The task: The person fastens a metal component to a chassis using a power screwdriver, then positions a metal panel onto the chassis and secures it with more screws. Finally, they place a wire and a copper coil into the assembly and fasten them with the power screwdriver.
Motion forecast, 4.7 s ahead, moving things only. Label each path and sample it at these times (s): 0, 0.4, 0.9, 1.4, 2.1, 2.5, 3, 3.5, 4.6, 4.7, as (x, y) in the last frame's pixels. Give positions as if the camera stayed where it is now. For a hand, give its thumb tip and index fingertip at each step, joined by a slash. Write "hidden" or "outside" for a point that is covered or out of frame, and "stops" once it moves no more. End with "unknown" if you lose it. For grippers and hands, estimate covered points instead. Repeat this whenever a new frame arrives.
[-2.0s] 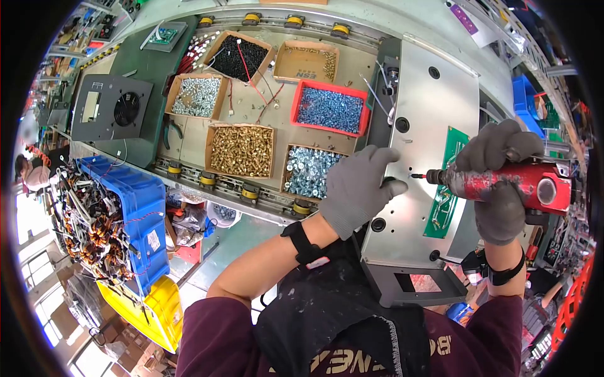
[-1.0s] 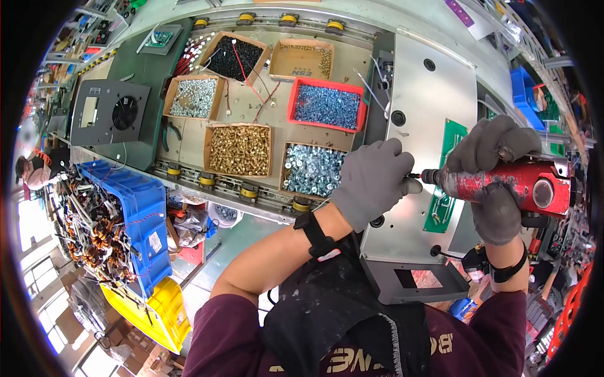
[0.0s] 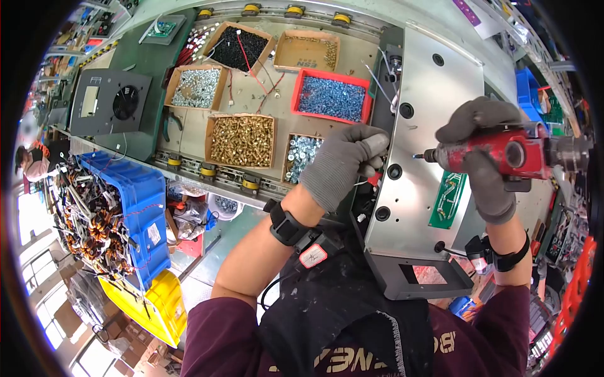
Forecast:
red power screwdriver: (495, 156) (515, 182) (513, 217) (478, 235) (462, 247) (464, 279) (531, 266) (480, 284) hidden hidden
red connector with white wires: (374, 178) (374, 178) (374, 178) (374, 178) (374, 178) (374, 178) (374, 178) (374, 178) (364, 189) (363, 191)
left hand: (378, 129)/(383, 143) (398, 136)/(406, 170) (405, 140)/(408, 179) (339, 144)/(350, 179) (336, 151)/(343, 177) (327, 157)/(333, 150) (326, 107)/(318, 94) (336, 204)/(344, 192) (382, 170)/(386, 165) (382, 176)/(389, 169)
right hand: (468, 159)/(485, 123) (514, 209)/(530, 144) (501, 238)/(530, 183) (443, 256)/(464, 214) (421, 260)/(437, 230) (417, 290)/(422, 273) (559, 286)/(565, 244) (470, 276)/(474, 272) (550, 305)/(561, 298) (568, 268)/(581, 255)

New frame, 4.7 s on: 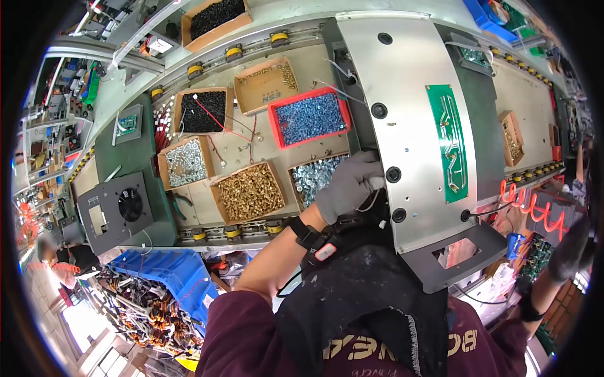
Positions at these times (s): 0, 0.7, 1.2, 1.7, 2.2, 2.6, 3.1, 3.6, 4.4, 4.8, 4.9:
red wire with white plug: hidden hidden hidden hidden hidden hidden hidden (403, 11) outside hidden hidden
red connector with white wires: (374, 198) (380, 203) (382, 211) (388, 183) (388, 181) (384, 199) (382, 192) (375, 184) (390, 179) stops
left hand: (383, 180)/(387, 171) (385, 183)/(391, 171) (388, 193)/(390, 181) (380, 176)/(386, 171) (396, 176)/(396, 167) (381, 182)/(394, 163) (342, 147)/(351, 133) (374, 17)/(374, 18) outside (371, 52)/(375, 44) (375, 54)/(382, 44)

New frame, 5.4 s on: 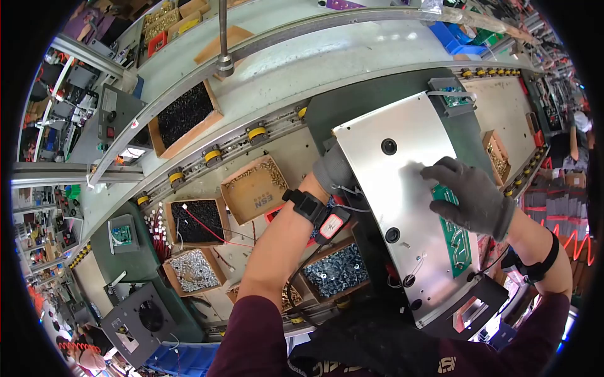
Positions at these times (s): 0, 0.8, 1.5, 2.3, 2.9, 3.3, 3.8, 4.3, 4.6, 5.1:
red wire with white plug: hidden hidden hidden hidden (383, 154) (388, 149) (389, 147) (395, 143) (394, 148) (411, 143)
left hand: (378, 146)/(388, 137) (377, 152)/(387, 144) (382, 161)/(390, 145) (385, 170)/(392, 155) (379, 177)/(387, 156) (370, 152)/(377, 140) (381, 159)/(383, 143) (380, 169)/(388, 152) (368, 162)/(347, 164) (427, 129)/(412, 120)
right hand: (436, 205)/(426, 173) (418, 189)/(400, 153) (420, 188)/(400, 154) (422, 195)/(396, 156) (423, 187)/(397, 162) (426, 186)/(401, 158) (424, 191)/(399, 159) (424, 191)/(400, 160) (470, 181)/(455, 142) (525, 343)/(542, 319)

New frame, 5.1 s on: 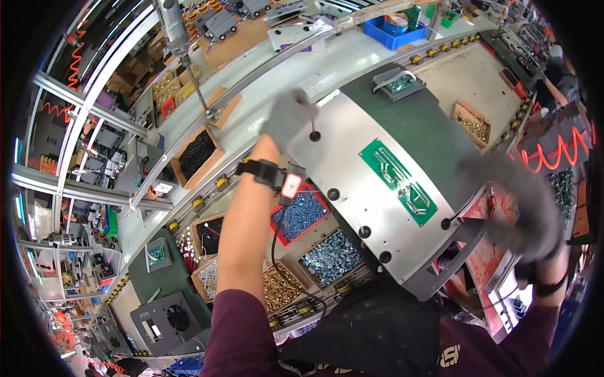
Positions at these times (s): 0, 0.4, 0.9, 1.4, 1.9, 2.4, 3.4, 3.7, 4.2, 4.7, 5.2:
chassis with silver panel: (373, 193) (384, 181) (464, 111) (499, 80) (499, 80) (499, 80) (499, 80) (499, 80) hidden hidden hidden
dark gray chassis with fan: (166, 322) (166, 322) (166, 322) (166, 322) (166, 322) (166, 322) (173, 322) (213, 303) (324, 237) (384, 190) (384, 190)
green pallet: (420, 132) (443, 134) (441, 137) (502, 103) (502, 103) hidden hidden hidden hidden hidden hidden
green pallet: (163, 281) (163, 281) (163, 281) (163, 281) (163, 281) (163, 281) (173, 293) (199, 282) (277, 229) (324, 174) (324, 174)
red wire with white plug: (313, 124) (319, 105) (319, 105) hidden hidden hidden hidden hidden hidden hidden hidden
left hand: (312, 111)/(304, 110) (279, 175)/(272, 162) (309, 252)/(303, 248) (338, 259)/(332, 254) (309, 297)/(301, 294) (293, 315)/(285, 317) (228, 313)/(221, 323) (291, 296)/(282, 300) (312, 313)/(314, 310) (248, 237)/(249, 232) (300, 251)/(299, 249)
right hand: (477, 241)/(463, 193) (445, 270)/(443, 258) (536, 145)/(531, 136) outside outside (403, 162)/(397, 160) (419, 167)/(414, 149) (396, 224)/(388, 215) (359, 286)/(341, 275) (398, 248)/(384, 229) (336, 245)/(332, 235)

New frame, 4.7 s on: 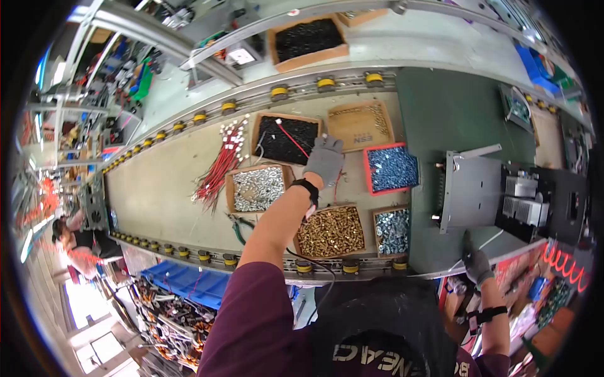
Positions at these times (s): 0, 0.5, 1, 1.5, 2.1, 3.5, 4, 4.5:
dark gray chassis with fan: (505, 196) (505, 196) (505, 196) (505, 196) (505, 196) (521, 206) (524, 218) (530, 212)
copper coil with leads: hidden hidden hidden (205, 360) (166, 324) (496, 164) (489, 215) (498, 206)
left hand: (334, 162)/(336, 157) (432, 226)/(427, 221) (460, 256)/(456, 247) (201, 349)/(190, 352) (168, 325)/(151, 328) (495, 154)/(505, 152) (488, 204)/(497, 201) (495, 194)/(507, 193)
right hand: (467, 257)/(468, 233) (473, 242)/(472, 228) (465, 254)/(464, 239) (451, 196)/(435, 183) (463, 200)/(451, 184) (459, 220)/(458, 208) (460, 260)/(459, 251) (457, 261)/(454, 252)

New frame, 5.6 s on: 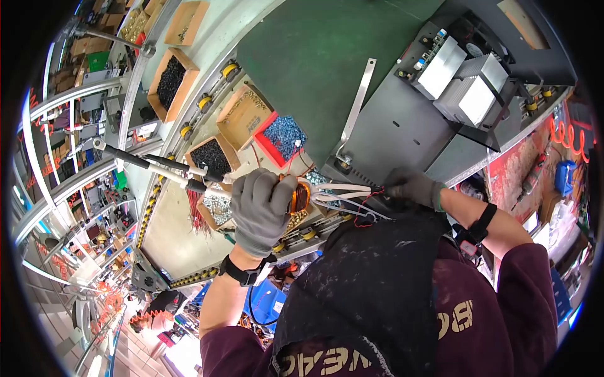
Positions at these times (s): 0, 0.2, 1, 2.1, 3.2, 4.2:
dark gray chassis with fan: (439, 104) (439, 104) (439, 104) (439, 104) (459, 93) (394, 105)
copper coil with leads: (295, 195) (296, 193) (295, 190) (362, 124) (428, 156) (385, 156)
left hand: (288, 190)/(291, 178) (288, 190)/(291, 176) (287, 183)/(291, 170) (345, 113)/(356, 102) (431, 147)/(430, 140) (376, 160)/(364, 137)
right hand: (389, 194)/(391, 193) (389, 193)/(389, 191) (395, 183)/(391, 176) (389, 182)/(385, 170) (452, 191)/(443, 184) outside

